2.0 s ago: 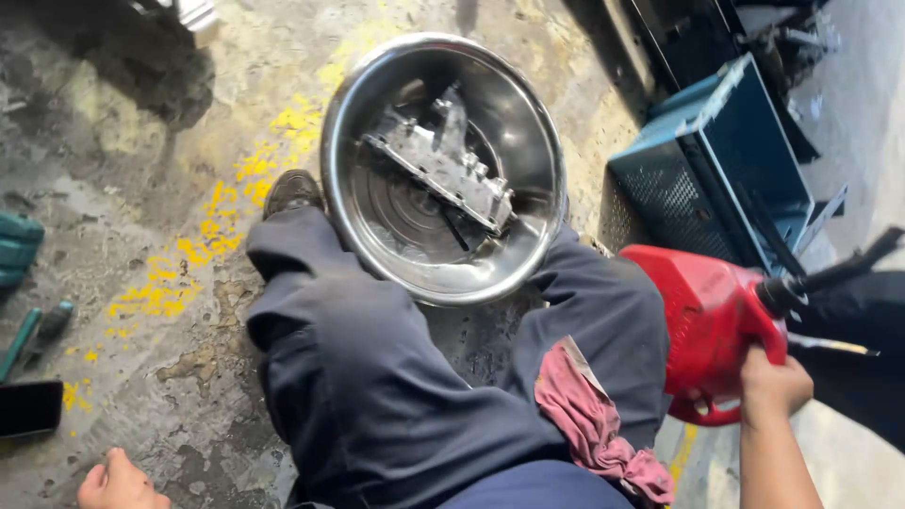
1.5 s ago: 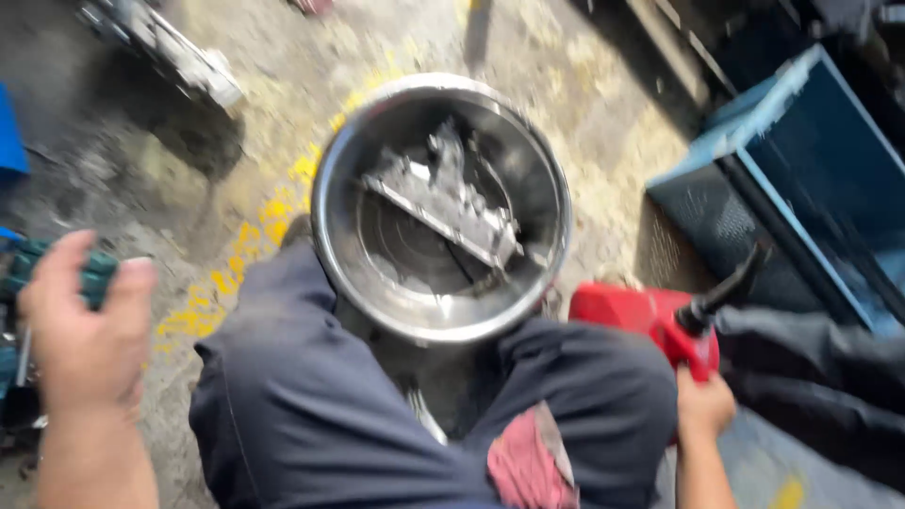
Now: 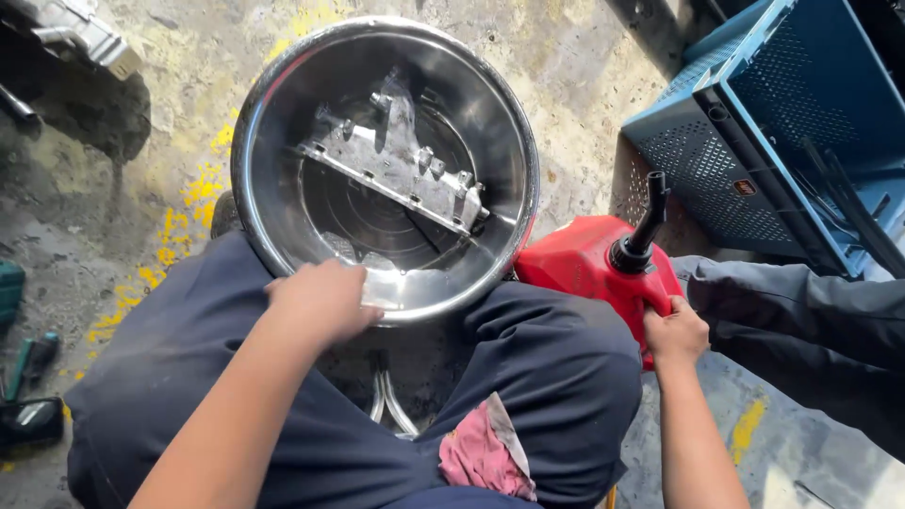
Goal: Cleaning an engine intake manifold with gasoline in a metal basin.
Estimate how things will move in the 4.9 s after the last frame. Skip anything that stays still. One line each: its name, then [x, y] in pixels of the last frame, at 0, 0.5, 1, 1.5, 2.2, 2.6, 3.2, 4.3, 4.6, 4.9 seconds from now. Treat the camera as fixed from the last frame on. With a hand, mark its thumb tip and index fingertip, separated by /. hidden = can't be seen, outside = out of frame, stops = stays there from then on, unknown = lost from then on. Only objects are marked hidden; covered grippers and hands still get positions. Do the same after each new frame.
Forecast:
red plastic gas can with black spout: [601, 276] [599, 263] [585, 261] [577, 261] [577, 261] [560, 250] [590, 272] [579, 275] stops
small black cleaning brush: [420, 230] [420, 230] [394, 235] [363, 224] [368, 234] stops
left hand: [376, 314]/[352, 281] [418, 267]/[428, 241] [409, 270]/[404, 264] [406, 246]/[387, 245] [593, 242]/[590, 214] [610, 283]/[611, 258] [391, 270]/[373, 257] [401, 287]/[384, 287] stops
right hand: [647, 302]/[661, 301] [651, 307]/[659, 300] [624, 289]/[630, 280] [619, 283]/[623, 276] [610, 302]/[618, 297] [615, 312]/[622, 310] [633, 286]/[645, 276] [592, 253]/[606, 248] [592, 249]/[600, 244] [587, 243]/[599, 239]

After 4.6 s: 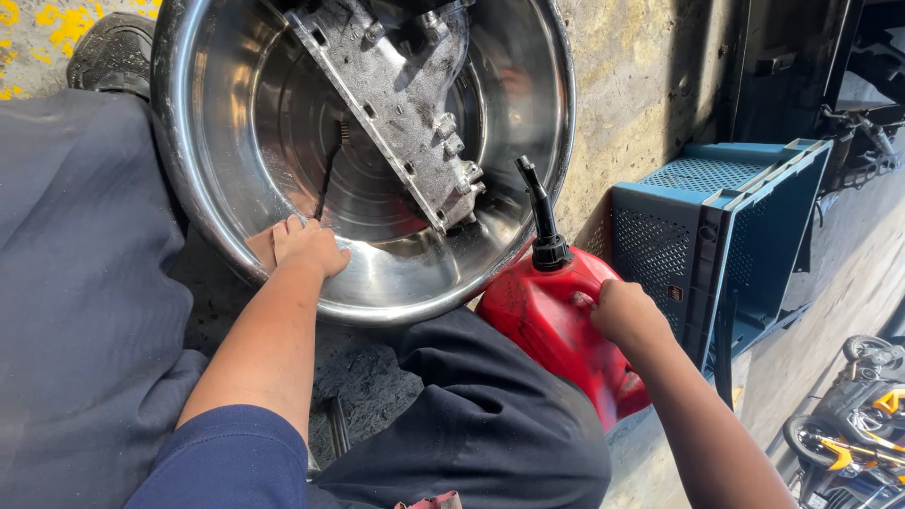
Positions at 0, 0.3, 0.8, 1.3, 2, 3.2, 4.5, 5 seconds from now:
red plastic gas can with black spout: [566, 325] [571, 326] [573, 322] [580, 324] [559, 322] [595, 333] [569, 297] [549, 288]
left hand: [350, 252]/[324, 240] [352, 253]/[326, 240] [352, 254]/[328, 245] [356, 254]/[333, 242] [356, 246]/[332, 236] [578, 247]/[568, 218] [600, 376]/[639, 352] [620, 372]/[628, 358]
right hand: [596, 308]/[604, 304] [594, 299]/[605, 299] [579, 285]/[609, 290] [579, 279]/[612, 278] [596, 332]/[609, 329] [570, 341]/[581, 337] [564, 371]/[565, 375] [564, 373]/[563, 379]

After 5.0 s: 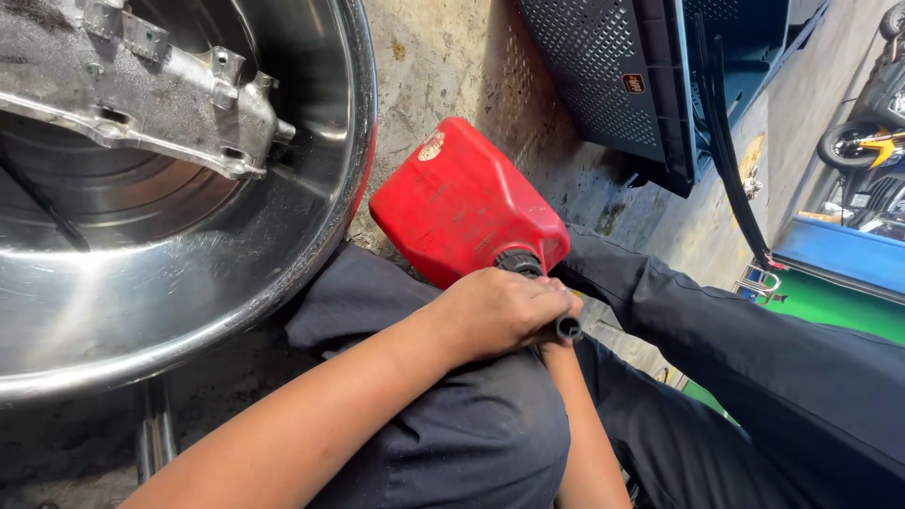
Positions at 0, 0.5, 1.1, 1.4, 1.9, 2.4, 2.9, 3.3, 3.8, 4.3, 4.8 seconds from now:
red plastic gas can with black spout: [471, 212] [498, 203] [500, 200] [498, 203] [500, 204] [506, 206] [500, 212] [508, 208] [509, 211] [512, 208] [503, 207]
left hand: [559, 327]/[564, 305] [477, 184]/[460, 154] [469, 166]/[455, 143] [476, 126]/[452, 137] [487, 132]/[464, 132] [475, 100]/[464, 123] [484, 150]/[467, 139] [477, 119]/[466, 137] [475, 122]/[463, 137] [475, 115]/[462, 131] [464, 120]/[453, 135]
right hand: [538, 282]/[540, 288] [505, 244]/[518, 240] [484, 210]/[502, 225] [480, 209]/[499, 226] [480, 205]/[505, 234] [482, 202]/[502, 231] [479, 212]/[504, 224] [472, 221]/[506, 227] [482, 202]/[504, 234] [483, 203]/[502, 234] [475, 206]/[498, 222]

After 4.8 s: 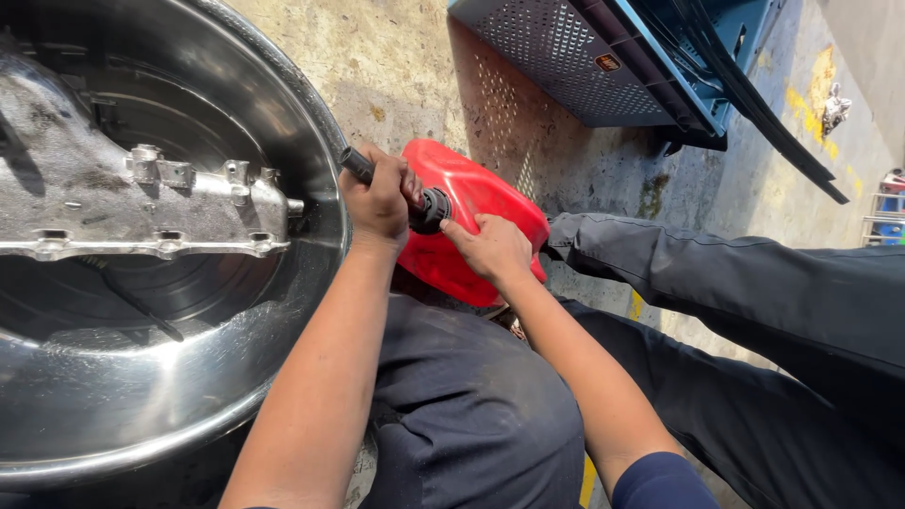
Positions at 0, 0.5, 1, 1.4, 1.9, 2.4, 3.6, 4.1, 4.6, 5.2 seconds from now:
red plastic gas can with black spout: [467, 219] [459, 240] [463, 260] [498, 245] [497, 229] [503, 232] [517, 210] [509, 201] [471, 204] [480, 274]
left hand: [398, 158]/[392, 174] [417, 213]/[400, 188] [346, 301]/[318, 273] [353, 374]/[329, 349] [348, 399]/[323, 354] [345, 404]/[321, 357] [346, 400]/[321, 354] [349, 394]/[324, 348] [329, 376]/[321, 328] [355, 349]/[330, 329]
right hand: [446, 225]/[479, 233] [453, 233]/[486, 243] [404, 207]/[465, 230] [410, 173]/[473, 201] [402, 152]/[471, 188] [386, 152]/[444, 176] [373, 146]/[446, 145] [373, 143]/[448, 154] [484, 202]/[508, 208] [507, 261]/[504, 283]

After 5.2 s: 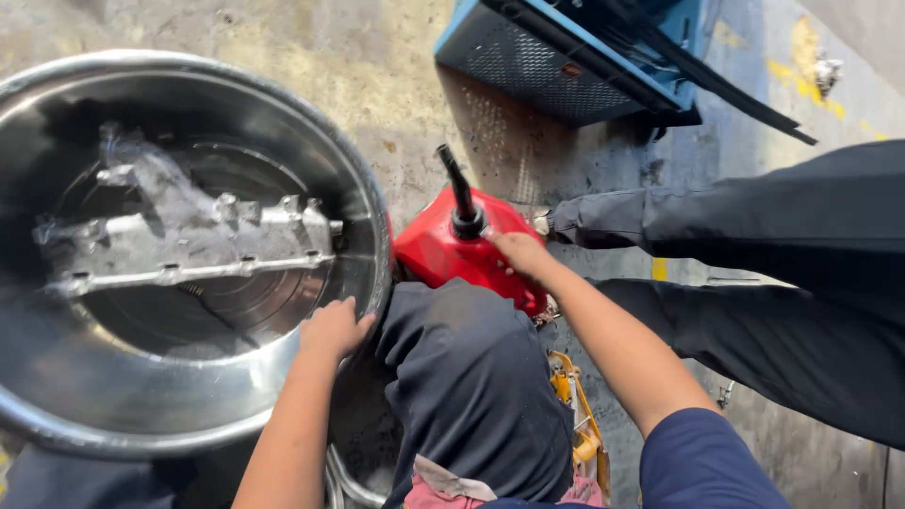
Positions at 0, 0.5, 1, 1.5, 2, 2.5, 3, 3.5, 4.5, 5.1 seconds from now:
red plastic gas can with black spout: [470, 252] [474, 248] [485, 247] [423, 262] [491, 263] [469, 245] [475, 193] [490, 188] [517, 183] [503, 157]
left hand: [374, 323]/[352, 314] [426, 294]/[407, 273] [436, 275]/[419, 262] [426, 228]/[407, 215] [356, 202]/[359, 207] [306, 214]/[341, 217] [321, 223]/[356, 216] [325, 217]/[361, 211] [324, 213]/[357, 202] [318, 214]/[352, 204]
right hand: [489, 235]/[491, 257] [480, 251]/[489, 259] [483, 244]/[500, 259] [440, 257]/[448, 290] [378, 243]/[448, 253] [333, 255]/[401, 251] [331, 277]/[374, 236] [332, 279]/[372, 242] [342, 273]/[380, 246] [343, 266]/[379, 243]

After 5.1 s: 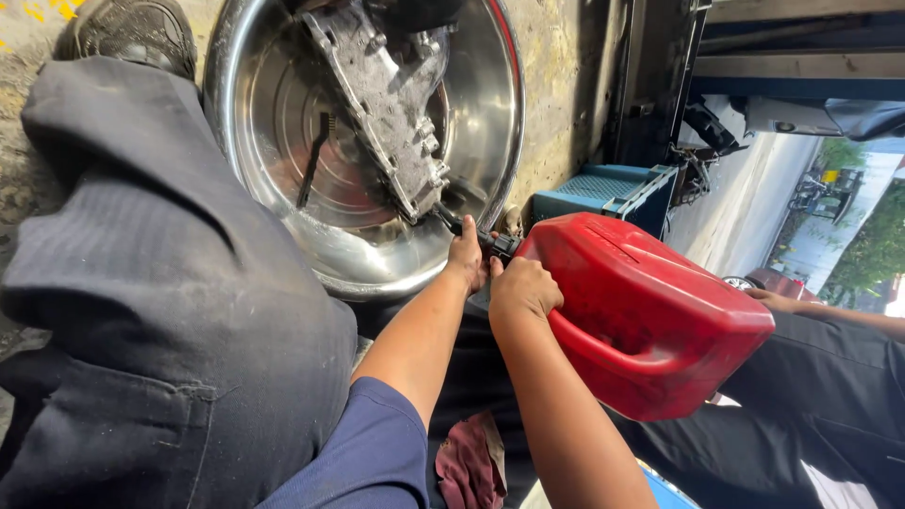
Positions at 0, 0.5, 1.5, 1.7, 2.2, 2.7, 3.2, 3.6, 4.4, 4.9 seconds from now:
red plastic gas can with black spout: [639, 314] [619, 322] [526, 310] [507, 310] [469, 277] [456, 297] [484, 288] [478, 277] [470, 280] [470, 280]
left hand: [465, 216]/[490, 235] [461, 221]/[484, 235] [534, 219]/[516, 213] [543, 232]/[531, 224] [516, 273]/[523, 256] [499, 298]/[490, 287] [483, 282]/[472, 263] [490, 297]/[492, 262] [449, 272]/[452, 239] [444, 269]/[442, 243]
right hand: [491, 263]/[519, 276] [495, 263]/[528, 279] [543, 265]/[539, 305] [536, 277]/[531, 313] [486, 316]/[484, 320] [499, 312]/[481, 315] [552, 235]/[565, 250] [543, 223]/[552, 236] [467, 310]/[507, 319] [460, 330]/[489, 331]

